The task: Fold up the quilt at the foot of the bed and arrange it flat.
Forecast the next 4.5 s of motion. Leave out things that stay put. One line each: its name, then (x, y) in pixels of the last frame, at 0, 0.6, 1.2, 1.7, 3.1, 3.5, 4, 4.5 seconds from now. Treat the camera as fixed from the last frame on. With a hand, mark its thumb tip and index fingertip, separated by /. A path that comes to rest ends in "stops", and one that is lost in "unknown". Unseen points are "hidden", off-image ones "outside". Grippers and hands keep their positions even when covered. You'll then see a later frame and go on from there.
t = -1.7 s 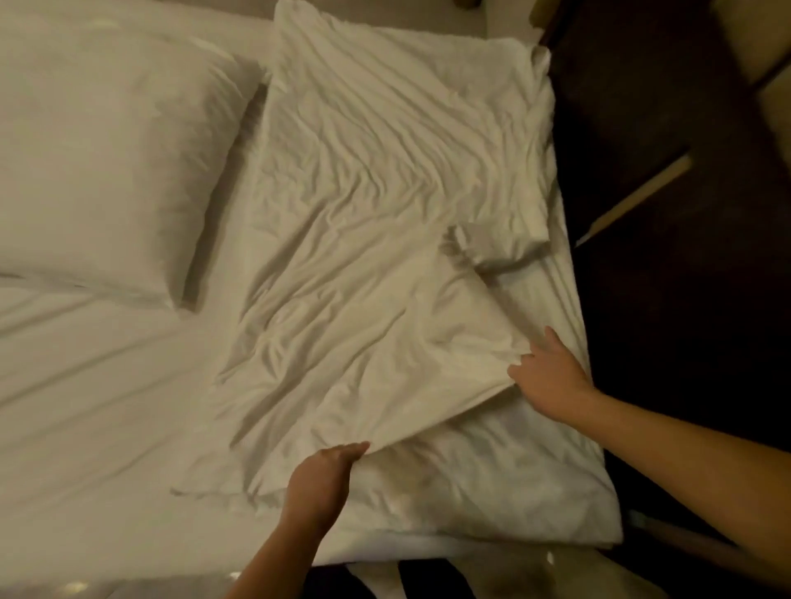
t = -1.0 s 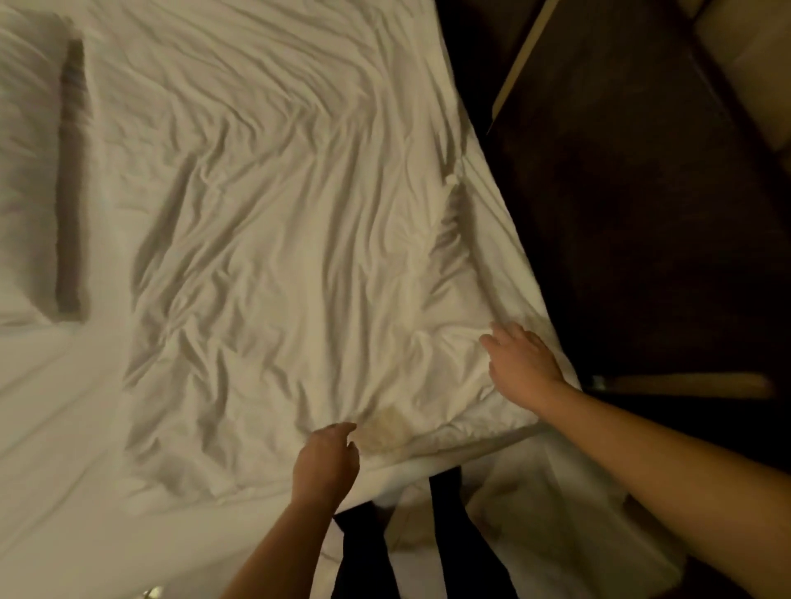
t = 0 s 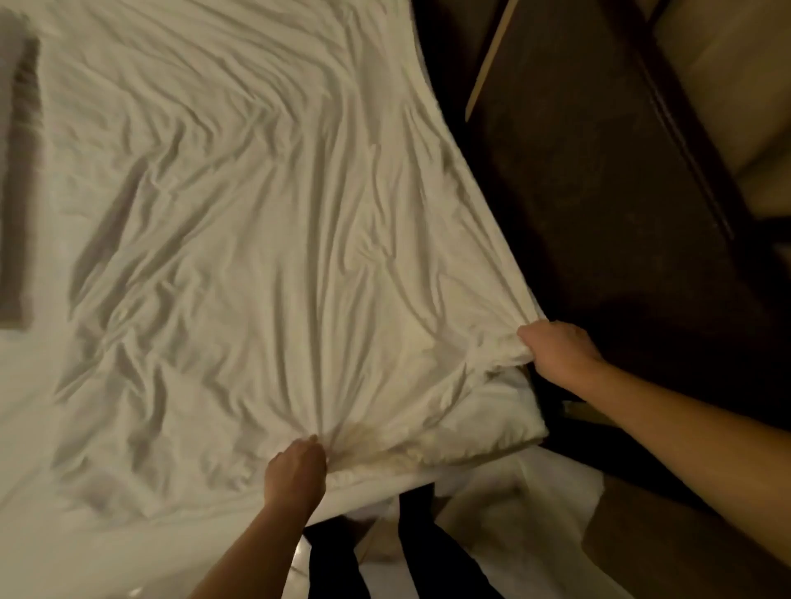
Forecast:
white quilt: (272, 222) (293, 239) (299, 257) (282, 274) (270, 296) (279, 299) (278, 292) (269, 279)
left hand: (317, 459)/(321, 452) (294, 505)/(300, 489) (168, 498)/(171, 468) (87, 525)/(98, 496) (192, 520)/(174, 479) (194, 538)/(176, 464) (164, 504)/(175, 478) (153, 477)/(141, 487)
right hand: (536, 346)/(535, 351) (562, 417)/(547, 406) (409, 411)/(414, 367) (368, 418)/(394, 375) (394, 480)/(387, 417) (404, 484)/(395, 414) (421, 456)/(411, 444) (402, 407)/(400, 403)

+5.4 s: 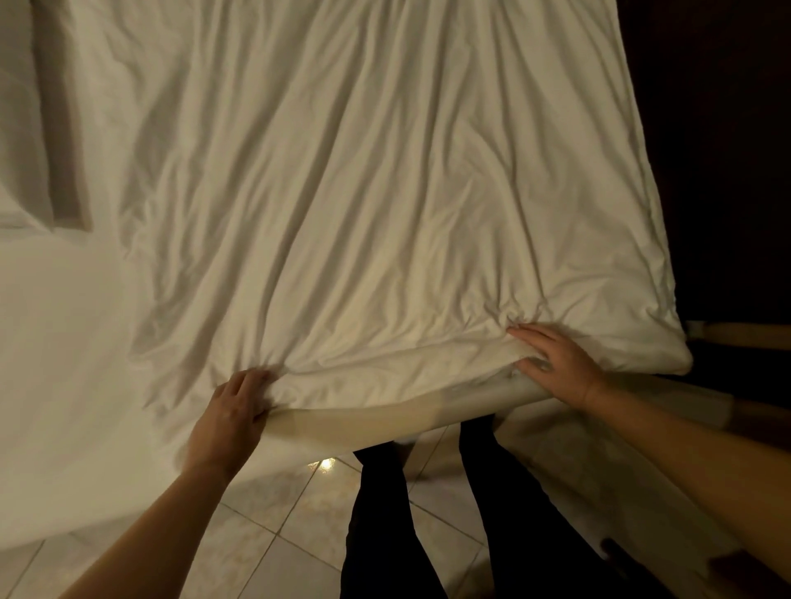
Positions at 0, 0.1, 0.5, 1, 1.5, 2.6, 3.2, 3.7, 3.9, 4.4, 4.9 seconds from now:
white quilt: (377, 179) (376, 180) (374, 187) (389, 123) (454, 44) outside (501, 188) (418, 13) (385, 5) outside (354, 28)
left hand: (267, 411)/(268, 376) (264, 407)/(266, 376) (262, 408)/(262, 381) (226, 415)/(231, 423) (179, 563)/outside outside outside (31, 137)/(30, 131) (38, 17)/(36, 12) outside (248, 93)/(217, 53)
right hand: (516, 361)/(508, 328) (514, 362)/(508, 330) (514, 390)/(507, 331) (585, 352)/(552, 326) outside outside outside outside outside outside (461, 33)/outside

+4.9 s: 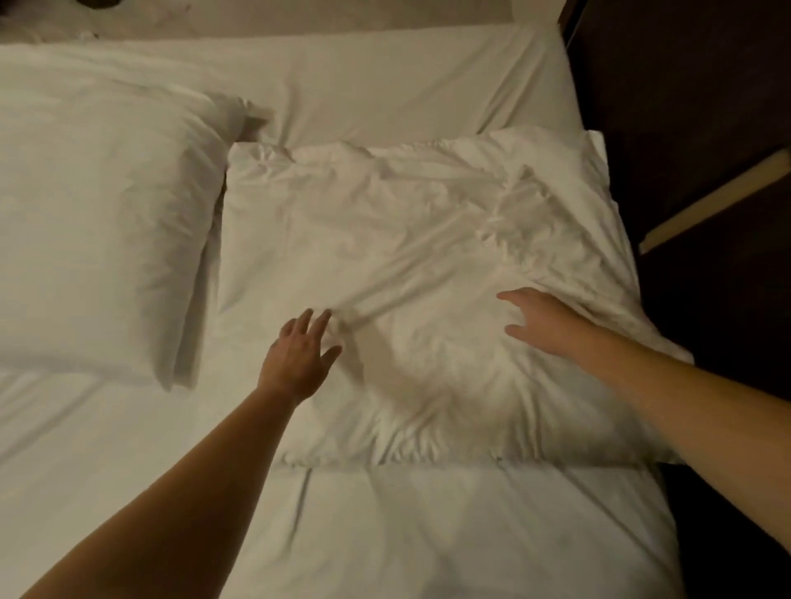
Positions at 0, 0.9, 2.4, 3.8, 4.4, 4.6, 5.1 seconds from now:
white quilt: (426, 303) (421, 314) (461, 576) (440, 462) (441, 437) stops
left hand: (340, 346)/(325, 310) (329, 457)/(333, 408) outside (343, 415)/(329, 371) (333, 363)/(326, 340) (331, 370)/(321, 355) (303, 387)/(291, 376)
right hand: (507, 329)/(501, 296) (541, 466)/(540, 409) outside (596, 382)/(590, 369) (580, 360)/(587, 319) (585, 346)/(591, 328) (604, 366)/(604, 349)

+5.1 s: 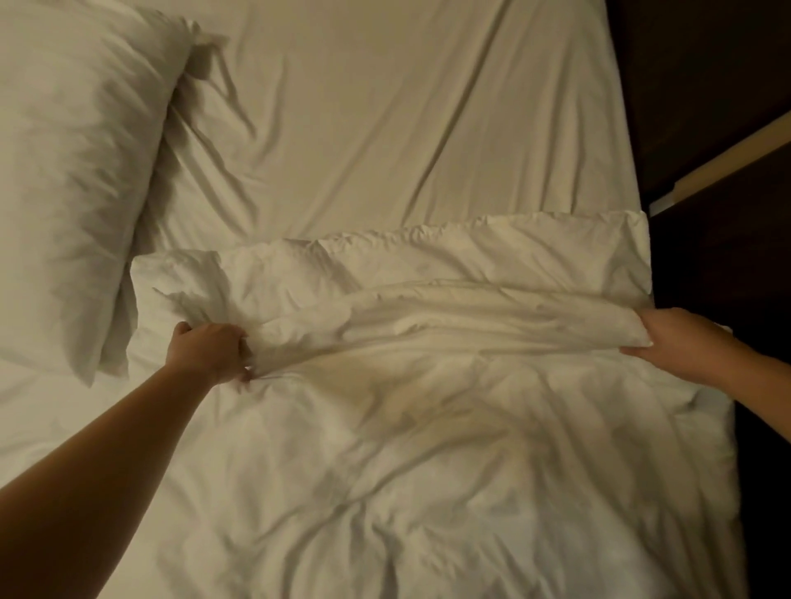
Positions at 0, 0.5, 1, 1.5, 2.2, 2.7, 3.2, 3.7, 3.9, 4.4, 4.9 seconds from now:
white quilt: (420, 426) (426, 417) (415, 377) (410, 380) (414, 416) (412, 428) (449, 413) (470, 374) (474, 366) (481, 379) (436, 528)
left hand: (253, 363)/(238, 351) (221, 318)/(197, 304) (280, 283)/(245, 243) (306, 311)/(284, 280) (322, 407)/(303, 371) (339, 429)/(310, 400) (570, 371)/(543, 340) (696, 357)/(622, 313) (682, 358)/(615, 315) (631, 331)/(617, 318) (497, 343)/(478, 317)
right hand: (612, 347)/(613, 326) (682, 303)/(696, 285) (549, 256)/(568, 203) (513, 288)/(529, 259) (556, 418)/(573, 383) (658, 527)/(676, 499) (667, 551)/(734, 549) (640, 543)/(698, 542) (630, 553)/(676, 543) outside/(658, 579) outside

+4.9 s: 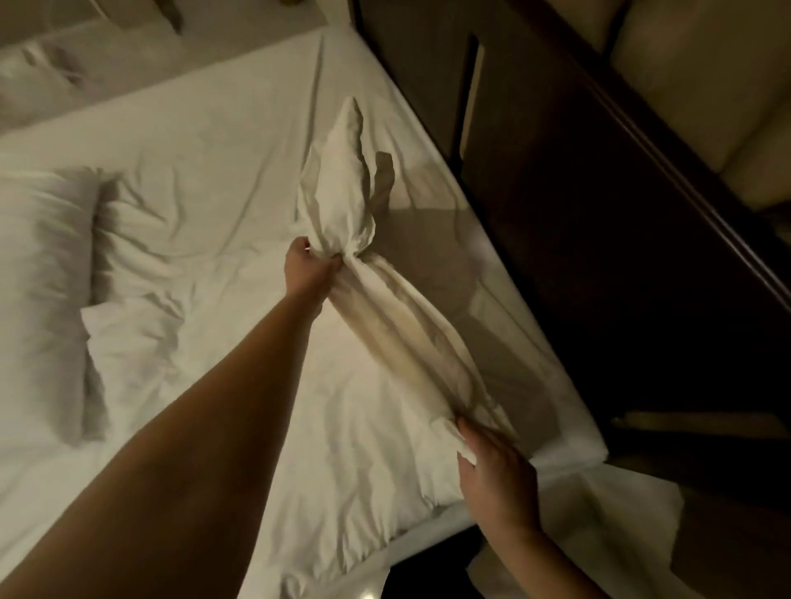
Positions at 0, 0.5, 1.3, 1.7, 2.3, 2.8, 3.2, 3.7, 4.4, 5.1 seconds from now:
white quilt: (340, 383) (231, 428) (166, 435) (184, 441) (206, 419) (197, 415) (195, 410) (204, 402) (196, 407) (176, 419)
left hand: (340, 259)/(324, 249) (207, 308)/(185, 296) (74, 426)/(109, 435) (81, 466)/(64, 444) (140, 347)/(139, 357) (70, 332)/(77, 342) (57, 324)/(54, 320) (118, 269)/(111, 279) (90, 313)/(95, 325) (98, 339)/(90, 316)
right hand: (462, 464)/(457, 429) (327, 519)/(316, 487) (95, 596)/(116, 545) outside (152, 551)/(166, 500) (155, 544)/(164, 496) (154, 559)/(178, 505) (161, 569)/(184, 514) (147, 582)/(167, 528) (156, 545)/(158, 502)

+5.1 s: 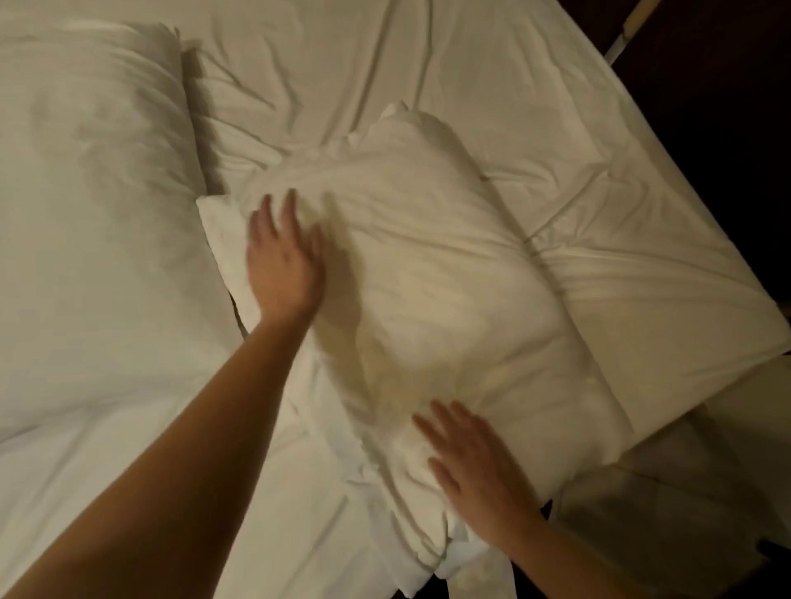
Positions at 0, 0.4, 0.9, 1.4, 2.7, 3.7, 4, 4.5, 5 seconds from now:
white quilt: (420, 321) (415, 332) (291, 242) stops
white pillow: (96, 216) (96, 216) (96, 216) (96, 216) (96, 216) (96, 216) (91, 232) (101, 238) (74, 273)
left hand: (311, 226)/(287, 200) (321, 303)/(300, 274) (360, 367)/(327, 330) outside/(390, 573) outside outside outside outside outside
right hand: (432, 459)/(421, 414) (506, 451)/(514, 405) (572, 479)/(565, 444) outside/(727, 468) (51, 482)/(105, 366) (50, 238)/(100, 182) (60, 219)/(118, 174) (43, 202)/(108, 152) outside/(33, 185)

